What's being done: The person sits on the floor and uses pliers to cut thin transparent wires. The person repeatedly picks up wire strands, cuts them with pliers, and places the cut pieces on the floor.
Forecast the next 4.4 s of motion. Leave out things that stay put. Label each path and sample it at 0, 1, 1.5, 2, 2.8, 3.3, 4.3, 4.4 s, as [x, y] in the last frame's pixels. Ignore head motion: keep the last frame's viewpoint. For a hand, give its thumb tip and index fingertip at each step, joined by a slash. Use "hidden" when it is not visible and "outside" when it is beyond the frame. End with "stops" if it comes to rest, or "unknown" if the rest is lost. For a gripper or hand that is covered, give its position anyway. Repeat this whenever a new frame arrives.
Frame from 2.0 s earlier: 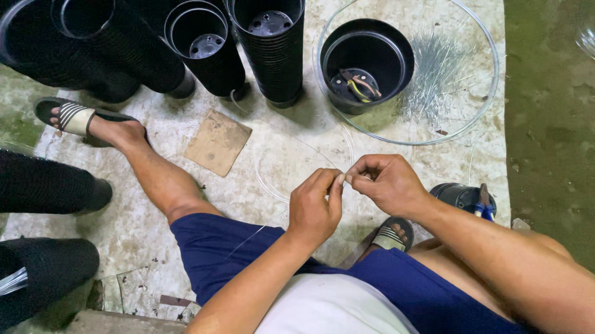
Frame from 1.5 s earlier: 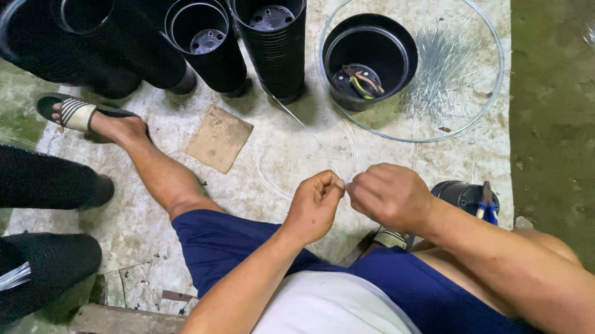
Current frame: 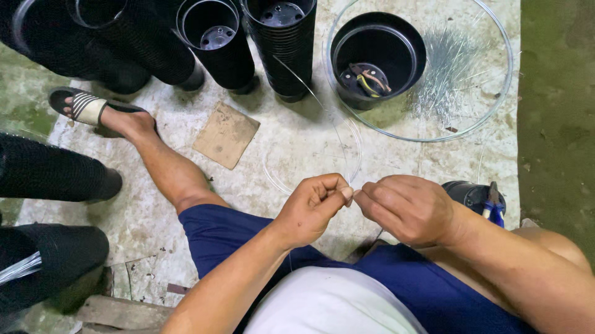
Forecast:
thin silver wire strand: [339, 148] [330, 151] [345, 187] [352, 182] [365, 190] [404, 175] [369, 157] [369, 156]
left hand: [352, 191]/[349, 205] [345, 194]/[344, 200] [351, 190]/[351, 205] [349, 194]/[348, 175] [357, 196]/[364, 201] [326, 215]/[329, 210] [369, 153]/[371, 150] [365, 150]/[366, 147]
right hand: [366, 203]/[358, 193] [355, 199]/[353, 196] [359, 203]/[358, 196] [360, 182]/[362, 182] [399, 163]/[416, 174] [510, 108]/[531, 131] [381, 152]/[377, 159] [376, 151]/[373, 159]

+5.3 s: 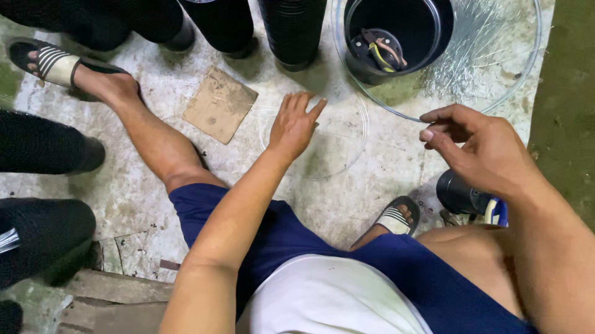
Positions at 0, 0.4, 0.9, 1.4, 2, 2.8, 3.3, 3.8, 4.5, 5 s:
thin silver wire strand: [309, 127] [287, 121] stops
thin silver wire strand: hidden [334, 175] [321, 180] [325, 175] [350, 166] [377, 168] [373, 184] [365, 175] [365, 191] [350, 183]
left hand: [312, 123]/[322, 103] [317, 189]/[318, 184] [313, 189]/[316, 185] [322, 178]/[324, 174] [337, 176]/[337, 176] [358, 192]/[359, 190] [317, 184]/[321, 176] [282, 141]/[267, 124] [244, 125]/[250, 109] [304, 125]/[313, 111]
right hand: [426, 137]/[426, 121] [431, 143]/[430, 123] [433, 138]/[433, 120] [430, 147]/[429, 132] [418, 156]/[419, 146] [404, 138]/[401, 146] [480, 89]/[472, 73] [472, 93]/[465, 70] [465, 101]/[456, 81] [385, 160]/[371, 146]

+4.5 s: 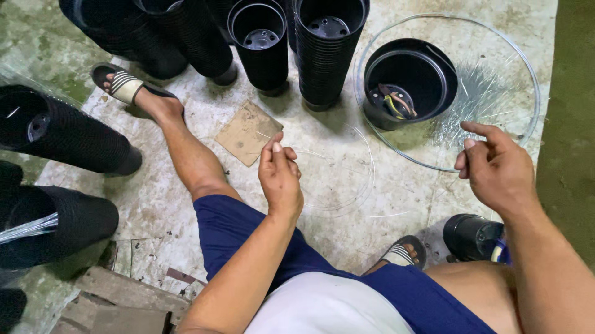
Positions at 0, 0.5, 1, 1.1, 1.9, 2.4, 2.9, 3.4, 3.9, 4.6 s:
thin silver wire strand: [377, 215] [364, 205] [369, 193] [375, 184] [354, 202] [348, 204] [348, 201] [341, 199] [346, 198] [360, 192]
left hand: [278, 145]/[283, 134] [329, 149]/[337, 139] [361, 164]/[366, 158] [363, 168]/[368, 163] [349, 158]/[359, 156] [335, 155]/[346, 153] [316, 156]/[328, 155] [251, 171]/[260, 172] [244, 175]/[258, 171] [361, 206]/[359, 191]
right hand: [467, 143]/[459, 127] [397, 186]/[384, 174] [375, 197]/[369, 179] [386, 183]/[385, 157] [369, 203]/[369, 177] [354, 215]/[353, 203] [371, 213]/[373, 210] [406, 213]/[412, 209] [415, 213]/[420, 206] [395, 191]/[395, 192]

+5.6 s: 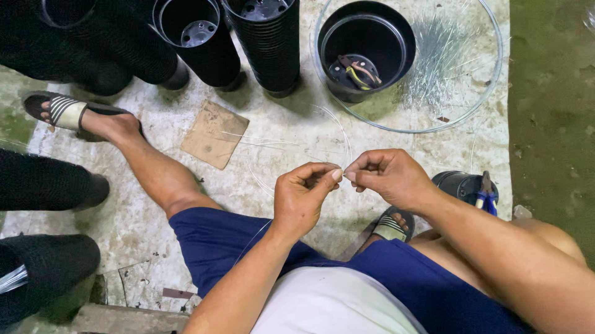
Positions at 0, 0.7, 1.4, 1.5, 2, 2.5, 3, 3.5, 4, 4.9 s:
thin silver wire strand: [321, 181] [327, 164] [315, 165] [307, 157] [314, 166] [327, 151] [305, 161] [321, 150] [330, 163] [339, 187]
left hand: [338, 174]/[340, 170] [338, 177]/[337, 179] [326, 193]/[323, 199] [326, 194]/[321, 199] [336, 200]/[331, 202] [342, 192]/[340, 204] [340, 203]/[341, 195] [337, 193]/[335, 201] [332, 194]/[330, 181] [350, 185]/[351, 194]
right hand: [351, 177]/[349, 180] [348, 182]/[349, 184] [349, 198]/[341, 190] [349, 195]/[342, 200] [348, 203]/[346, 203] [355, 203]/[350, 192] [353, 198]/[353, 202] [347, 197]/[347, 194] [348, 199]/[347, 191] [357, 171]/[380, 185]

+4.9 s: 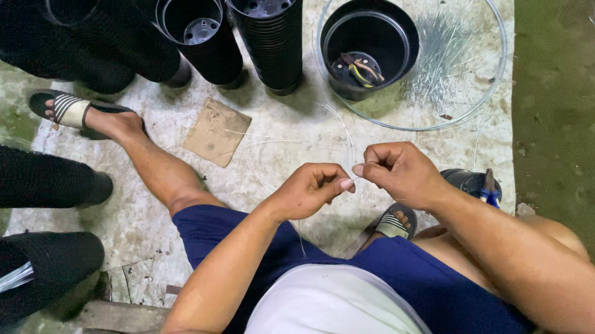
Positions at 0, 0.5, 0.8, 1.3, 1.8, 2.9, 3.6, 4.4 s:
thin silver wire strand: [339, 186] [392, 161] [395, 156] [365, 141] [352, 163] hidden [277, 150] [277, 150]
thin silver wire strand: hidden hidden hidden hidden hidden hidden [323, 185] [378, 166]
left hand: [350, 184]/[351, 193] [342, 196]/[346, 193] [316, 207]/[318, 202] [361, 151]/[362, 134] [352, 147]/[355, 140] [308, 180]/[310, 176] [330, 198]/[331, 196] [339, 196]/[343, 187]
right hand: [357, 170]/[380, 183] [467, 101]/[470, 111] [487, 81]/[495, 95] [384, 138]/[384, 148] [367, 146]/[363, 155] [410, 133]/[411, 115] [417, 124]/[418, 109] [422, 101]/[420, 90]

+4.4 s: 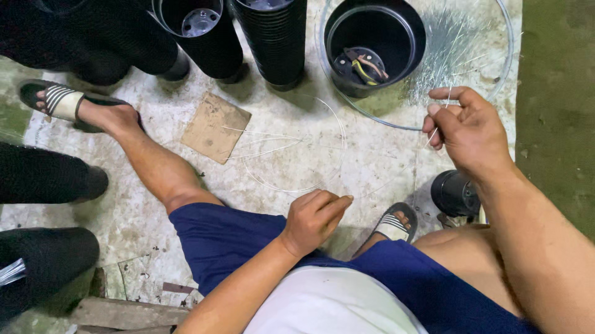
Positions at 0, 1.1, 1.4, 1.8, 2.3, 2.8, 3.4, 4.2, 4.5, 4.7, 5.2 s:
thin silver wire strand: [386, 176] [342, 206] [337, 204] [332, 261] [349, 221] [345, 184] [320, 197] [317, 199] [313, 197] [314, 197] [312, 191]
left hand: [344, 206]/[349, 198] [263, 149]/[269, 130] [288, 147]/[297, 131] [315, 157]/[324, 146] [336, 171]/[348, 165] [333, 172]/[344, 167] [287, 148]/[303, 144] [210, 177]/[226, 171] [192, 188]/[207, 172] [197, 188]/[126, 130] [193, 176]/[188, 163]
right hand: [433, 109]/[431, 97] [393, 162]/[379, 143] [371, 177]/[356, 162] [344, 224]/[333, 222] [362, 176]/[362, 143] [352, 183]/[347, 157] [329, 205]/[325, 198] [386, 204]/[393, 200] [401, 203]/[406, 199] [402, 203]/[407, 198] [397, 198]/[399, 192]

